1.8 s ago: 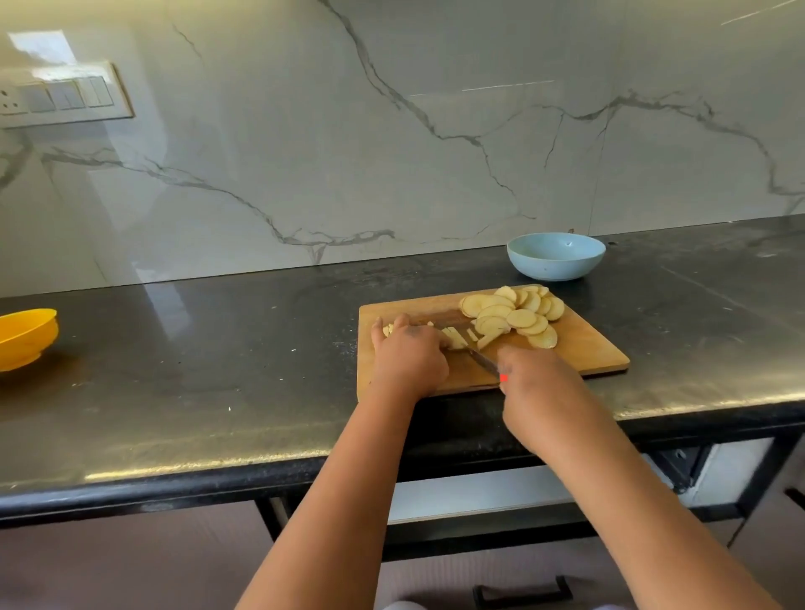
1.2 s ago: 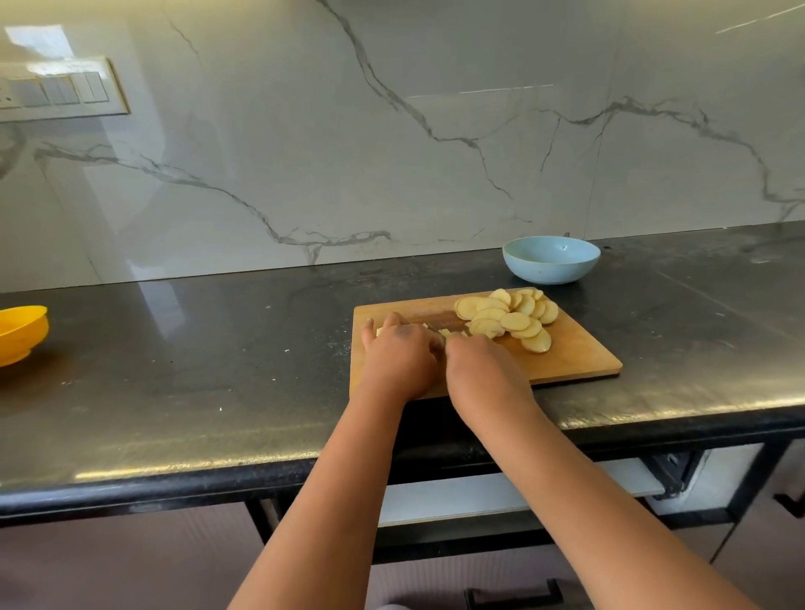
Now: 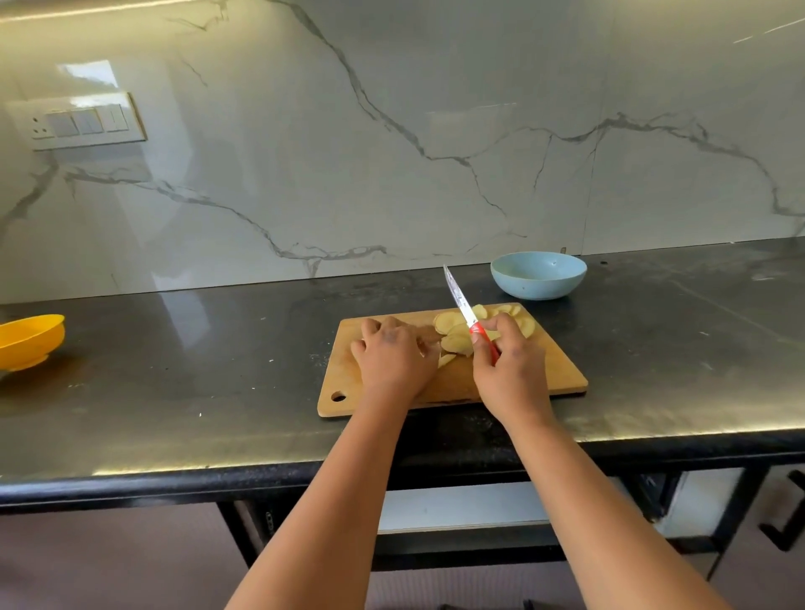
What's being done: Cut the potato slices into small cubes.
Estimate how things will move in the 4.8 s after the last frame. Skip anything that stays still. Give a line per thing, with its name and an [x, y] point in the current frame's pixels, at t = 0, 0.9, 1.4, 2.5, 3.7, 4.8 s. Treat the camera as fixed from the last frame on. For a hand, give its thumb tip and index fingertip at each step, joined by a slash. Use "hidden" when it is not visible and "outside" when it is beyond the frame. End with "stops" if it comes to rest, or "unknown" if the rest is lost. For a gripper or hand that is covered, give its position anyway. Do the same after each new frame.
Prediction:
small knife with red handle: [470, 317] [467, 318] [467, 319] [467, 319] [467, 320] [461, 341]
left hand: [431, 337]/[419, 347] [450, 360]/[438, 359] [430, 340]/[425, 340] [444, 363]/[443, 340] [434, 350]/[425, 347] [439, 357]/[434, 349]
right hand: [474, 332]/[479, 325] [471, 334]/[474, 325] [471, 333]/[474, 325] [471, 333]/[474, 325] [471, 334]/[474, 327] [472, 351]/[470, 355]

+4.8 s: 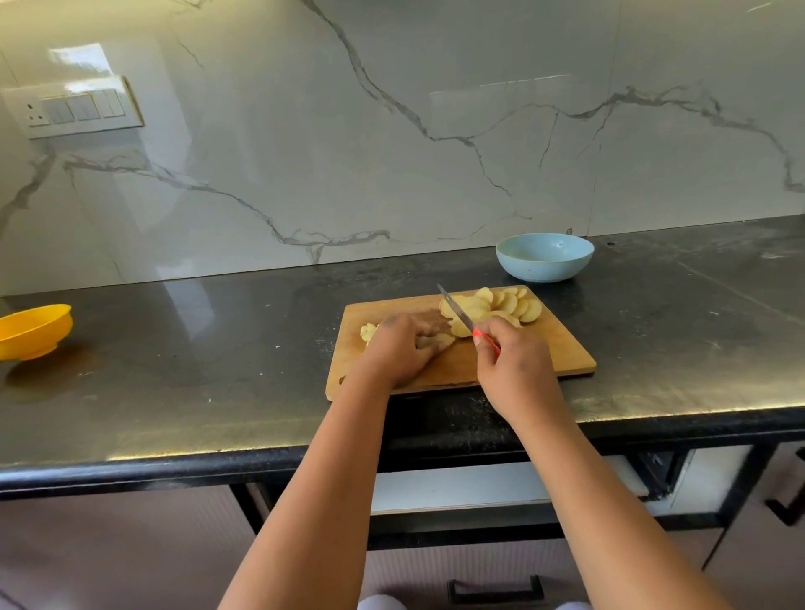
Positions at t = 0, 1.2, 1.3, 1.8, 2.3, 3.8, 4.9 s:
small knife with red handle: [468, 323] [459, 357] [452, 352] [467, 363] [456, 357] [469, 366] [459, 361]
left hand: [446, 341]/[440, 332] [438, 339]/[439, 338] [437, 339]/[437, 343] [441, 340]/[437, 333] [438, 342]/[436, 342] [434, 343]/[431, 340] [426, 344]/[421, 336]
right hand: [480, 334]/[477, 338] [482, 360]/[476, 376] [478, 360]/[468, 375] [490, 373]/[481, 371] [471, 362]/[470, 376] [481, 368]/[490, 385] [470, 361]/[483, 385]

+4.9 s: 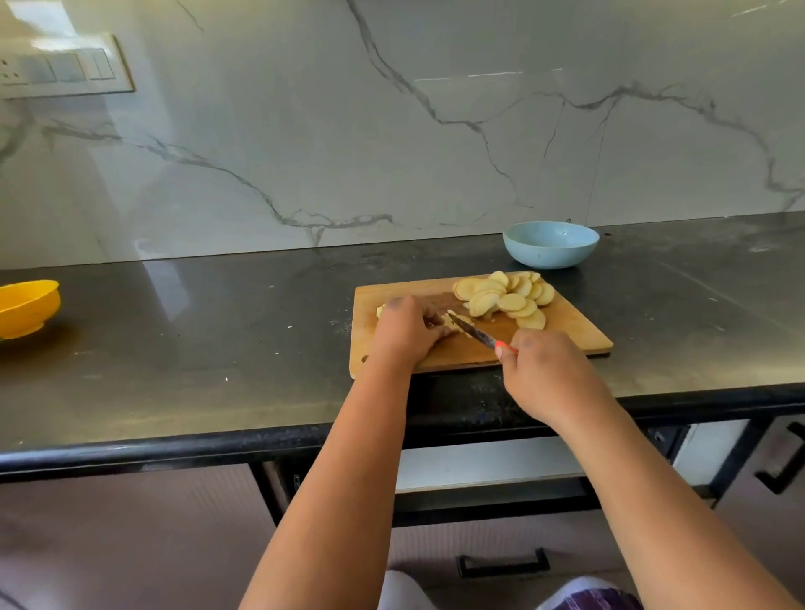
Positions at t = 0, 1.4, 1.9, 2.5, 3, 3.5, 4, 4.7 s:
small knife with red handle: [487, 340] [475, 343] [463, 334] [490, 264] [516, 263] [509, 264] [527, 258] [520, 262]
potato slice cut into pieces: [454, 322] [456, 321] [456, 321] [455, 325] [439, 322] [423, 320] stops
left hand: [448, 325]/[440, 318] [422, 329]/[441, 324] [423, 332]/[437, 334] [449, 321]/[435, 307] [473, 309]/[459, 301] [397, 292]/[395, 291] [446, 280]/[459, 263] [460, 264]/[456, 264]
right hand: [499, 339]/[511, 363] [495, 367]/[496, 368] [489, 354]/[489, 357] [492, 270]/[484, 302] [513, 271]/[493, 297] [509, 271]/[490, 299] [526, 266]/[504, 294] [516, 270]/[499, 297]

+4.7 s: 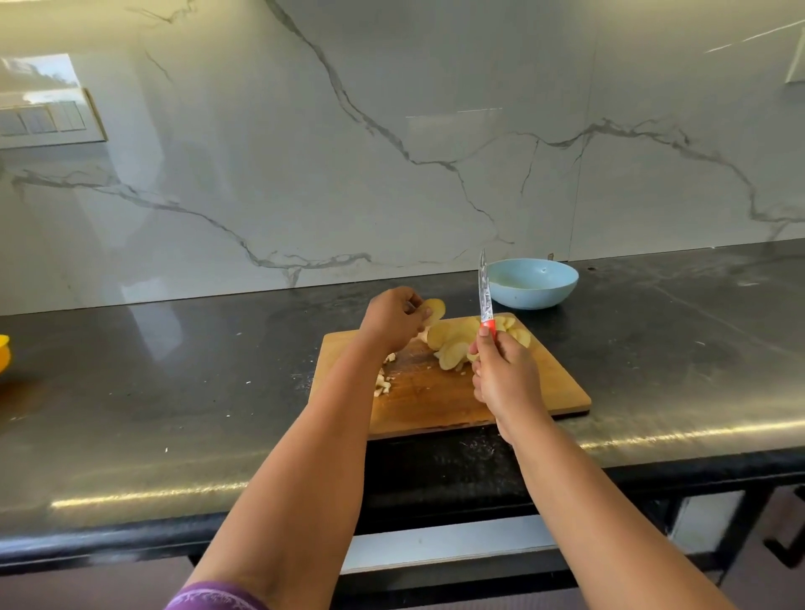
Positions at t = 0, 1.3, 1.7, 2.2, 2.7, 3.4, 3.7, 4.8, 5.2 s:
small knife with red handle: [487, 312] [457, 390] [442, 394] [437, 384] [448, 404] [457, 406] [441, 401] [419, 382] [472, 404]
potato slice cut into pieces: [431, 311] [413, 375] stops
left hand: [430, 310]/[425, 310] [426, 375]/[401, 368] [421, 372]/[408, 367] [420, 373]/[410, 372] [415, 372]/[411, 366] [385, 366]/[403, 357] [384, 371]/[407, 370] [384, 375]/[411, 377] [398, 374]/[402, 374]
right hand: [483, 321]/[466, 349] [471, 398]/[466, 399] [463, 406]/[456, 408] [458, 414]/[448, 395] [472, 422]/[461, 416] [473, 418]/[466, 416] [467, 420]/[451, 418] [445, 402]/[423, 385] [487, 414]/[481, 416]

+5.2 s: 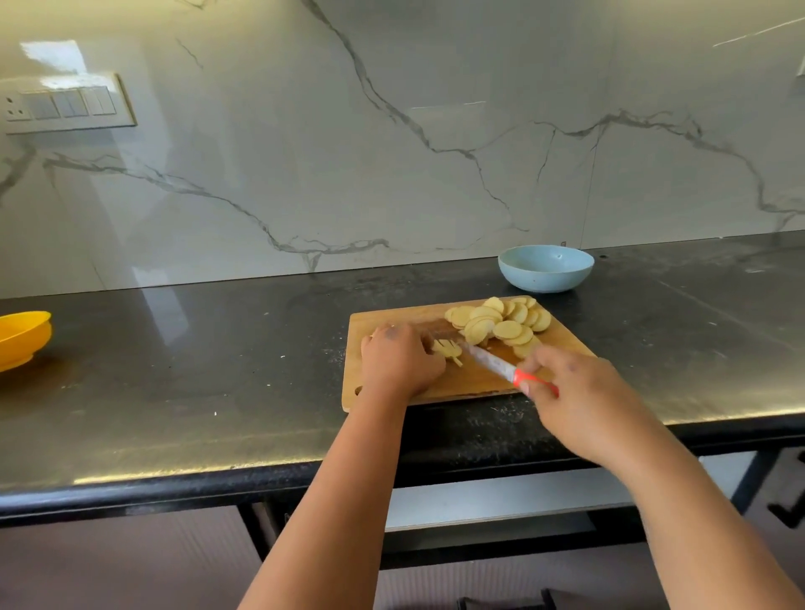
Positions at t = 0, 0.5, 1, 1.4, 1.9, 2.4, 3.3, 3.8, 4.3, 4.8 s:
small knife with red handle: [507, 370] [507, 315] [497, 324] [495, 337] [506, 350] [497, 352] [495, 360] [474, 363] [490, 376] [504, 386]
left hand: [429, 347]/[431, 348] [469, 342]/[460, 332] [462, 355]/[462, 331] [453, 354]/[447, 342] [484, 352]/[463, 352] [460, 358]/[442, 360] [454, 352]/[443, 338] [459, 353]/[457, 354] [452, 355]/[450, 349] [454, 356]/[440, 344]
right hand: [521, 379]/[515, 380] [515, 330]/[514, 326] [508, 334]/[504, 332] [508, 348]/[502, 345] [520, 355]/[513, 353] [511, 358]/[504, 356] [507, 368]/[502, 364] [499, 383]/[487, 387] [516, 391]/[503, 387] [531, 407]/[520, 402]

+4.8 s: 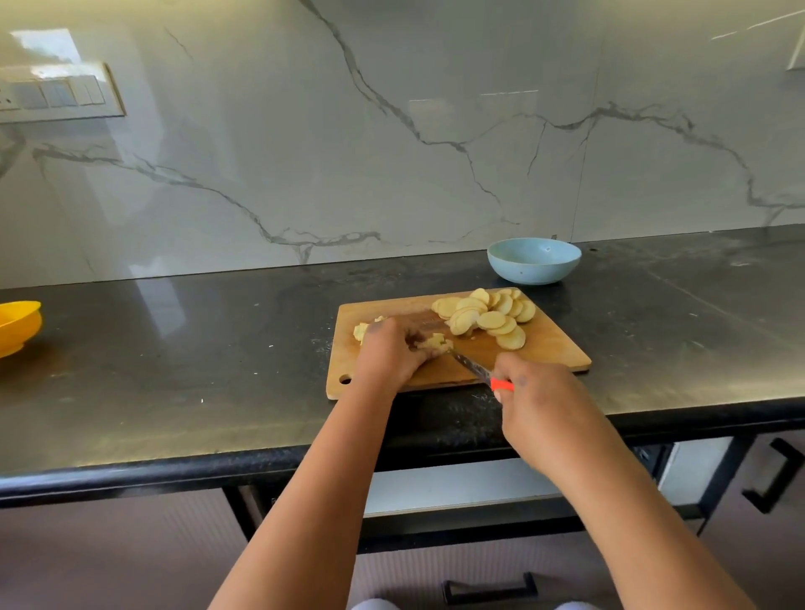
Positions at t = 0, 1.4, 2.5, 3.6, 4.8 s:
small knife with red handle: [483, 374] [482, 379] [492, 376] [469, 306] [497, 294]
potato slice cut into pieces: [435, 343] [436, 344] [433, 342] [391, 343] [368, 337]
left hand: [438, 346]/[425, 334] [428, 347]/[422, 343] [413, 338]/[414, 336] [392, 314]/[384, 314] [462, 305]/[454, 298]
right hand: [509, 394]/[498, 389] [506, 391]/[494, 388] [502, 382]/[497, 382] [476, 322]/[478, 313] [503, 307]/[504, 301]

